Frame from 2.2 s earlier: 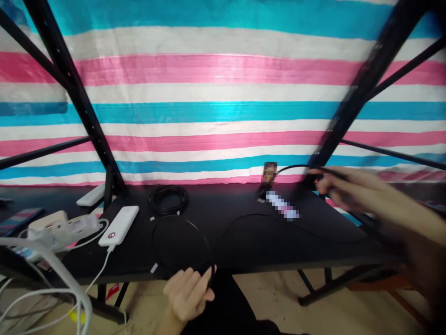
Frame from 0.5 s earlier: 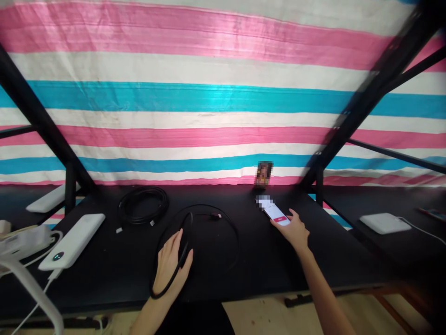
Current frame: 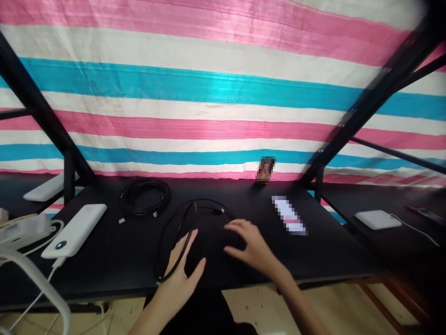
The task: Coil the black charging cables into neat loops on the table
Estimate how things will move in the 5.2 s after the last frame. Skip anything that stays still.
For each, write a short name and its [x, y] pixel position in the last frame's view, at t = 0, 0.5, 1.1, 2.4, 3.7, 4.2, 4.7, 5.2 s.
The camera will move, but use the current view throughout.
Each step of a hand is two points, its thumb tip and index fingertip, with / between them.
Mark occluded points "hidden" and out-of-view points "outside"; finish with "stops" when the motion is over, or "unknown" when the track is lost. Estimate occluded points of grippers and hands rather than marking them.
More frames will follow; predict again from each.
black cable: [195, 233] [195, 229] [207, 175] [221, 181] [198, 168] [211, 168] [210, 167] [197, 171]
left hand: [198, 258]/[196, 232] [158, 236]/[157, 219] [196, 180]/[190, 163] [123, 217]/[128, 216] [172, 150]/[174, 149] [200, 174]/[196, 171] [171, 192]/[168, 204] [142, 169]/[149, 177]
right hand: [229, 247]/[227, 228] [216, 233]/[216, 235] [250, 155]/[241, 156] [290, 145]/[278, 148] [217, 163]/[230, 170] [234, 149]/[242, 163] [242, 147]/[246, 158] [235, 148]/[227, 152]

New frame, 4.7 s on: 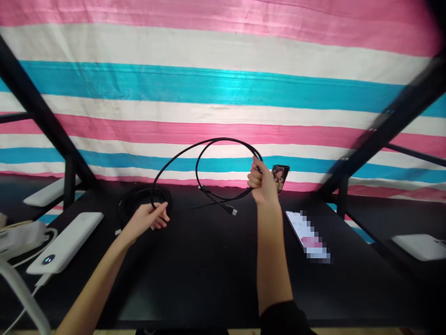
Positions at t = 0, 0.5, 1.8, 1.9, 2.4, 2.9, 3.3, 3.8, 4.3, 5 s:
black cable: [213, 177] [197, 182] [192, 200] [186, 195] [195, 190] [198, 197] [213, 178] [214, 188] [201, 186] [184, 201]
left hand: [169, 204]/[165, 216] [134, 179]/[143, 187] [159, 179]/[166, 174] [157, 175]/[159, 176] [164, 172]/[169, 174] [182, 195]/[176, 186] [170, 214]/[190, 204] [167, 192]/[168, 216] [120, 187]/[117, 188] [132, 188]/[143, 196]
right hand: [252, 155]/[257, 168] [243, 157]/[234, 159] [217, 181]/[213, 184] [218, 177]/[215, 187] [208, 167]/[219, 180] [228, 165]/[228, 166] [242, 158]/[236, 153] [253, 159]/[244, 154] [268, 158]/[254, 160] [225, 188]/[229, 183]

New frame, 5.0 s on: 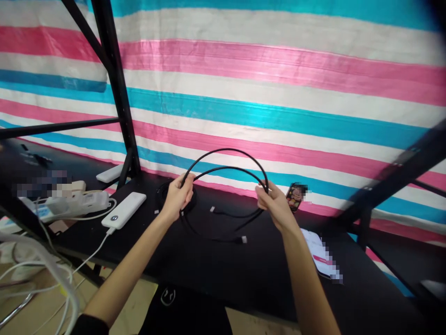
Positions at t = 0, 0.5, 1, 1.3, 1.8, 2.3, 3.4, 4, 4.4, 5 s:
black cable: [224, 191] [231, 224] [229, 181] [226, 195] [231, 213] [227, 231] [222, 252] [234, 233] [234, 234] [238, 251]
left hand: [195, 175]/[196, 183] [215, 205]/[210, 203] [205, 178]/[209, 183] [211, 184]/[214, 194] [219, 199]/[205, 206] [206, 203]/[207, 214] [213, 216]/[214, 224] [203, 222]/[190, 205] [212, 223]/[217, 226] [221, 233]/[219, 231]
right hand: [256, 186]/[257, 185] [238, 196]/[238, 198] [255, 169]/[253, 172] [240, 184]/[244, 168] [247, 199]/[261, 214] [250, 217]/[258, 231] [237, 228]/[233, 224] [254, 232]/[269, 252] [256, 233]/[267, 252] [249, 240]/[257, 255]

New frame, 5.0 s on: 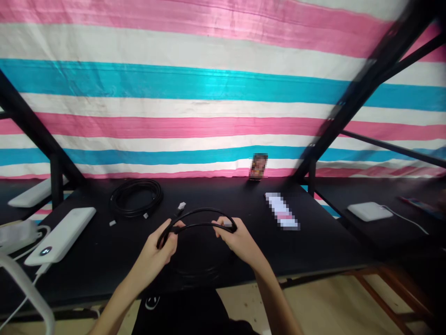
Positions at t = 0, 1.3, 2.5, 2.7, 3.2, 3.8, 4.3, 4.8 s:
black cable: [201, 240] [186, 256] [188, 231] [190, 232] [186, 230] [193, 226] [176, 230] [165, 270]
left hand: [178, 229]/[183, 224] [182, 238]/[179, 261] [169, 220]/[175, 213] [167, 215]/[177, 218] [160, 213]/[153, 237] [153, 220]/[160, 242] [135, 237]/[123, 218] [160, 246]/[150, 271]
right hand: [211, 225]/[221, 237] [187, 268]/[184, 239] unknown

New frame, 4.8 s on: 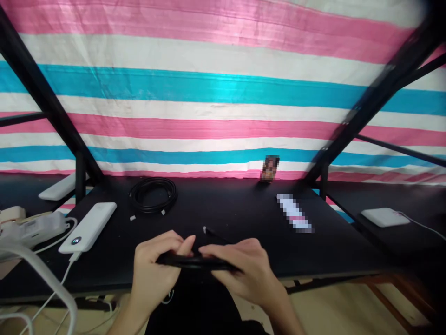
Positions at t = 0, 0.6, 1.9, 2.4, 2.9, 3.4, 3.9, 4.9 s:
black cable: [201, 260] [212, 230] [192, 260] [205, 253] [214, 259] [219, 245] [203, 226] [205, 220]
left hand: [194, 238]/[187, 260] [186, 225]/[170, 254] [175, 218]/[187, 210] [196, 231]/[202, 220] [196, 248]/[202, 238] [196, 236]/[188, 250] [176, 218]/[172, 246] [177, 222]/[169, 252]
right hand: [207, 264]/[195, 256] [236, 234]/[237, 263] [210, 231]/[205, 209] [218, 230]/[209, 218] [228, 240]/[223, 233] [249, 223]/[250, 213] [227, 235]/[222, 234] [234, 226]/[233, 224]

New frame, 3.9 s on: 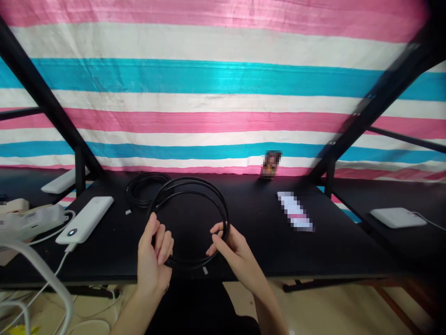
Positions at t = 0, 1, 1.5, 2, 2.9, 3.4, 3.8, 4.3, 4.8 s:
black cable: [190, 221] [194, 214] [197, 230] [201, 244] [198, 267] [210, 251] [214, 223] [203, 185] [207, 191]
left hand: [161, 213]/[156, 240] [164, 216]/[153, 246] [159, 205]/[163, 228] [169, 215]/[180, 202] [196, 235]/[196, 264] [184, 230]/[166, 244] [191, 216]/[179, 242] [198, 194]/[195, 201] [200, 202]/[195, 186]
right hand: [214, 231]/[211, 230] [221, 222]/[222, 221] [233, 220]/[223, 229] [225, 222]/[223, 199] [208, 239]/[197, 233] [248, 219]/[261, 257] [243, 208]/[248, 237] [215, 185]/[214, 192] [218, 187]/[219, 186]

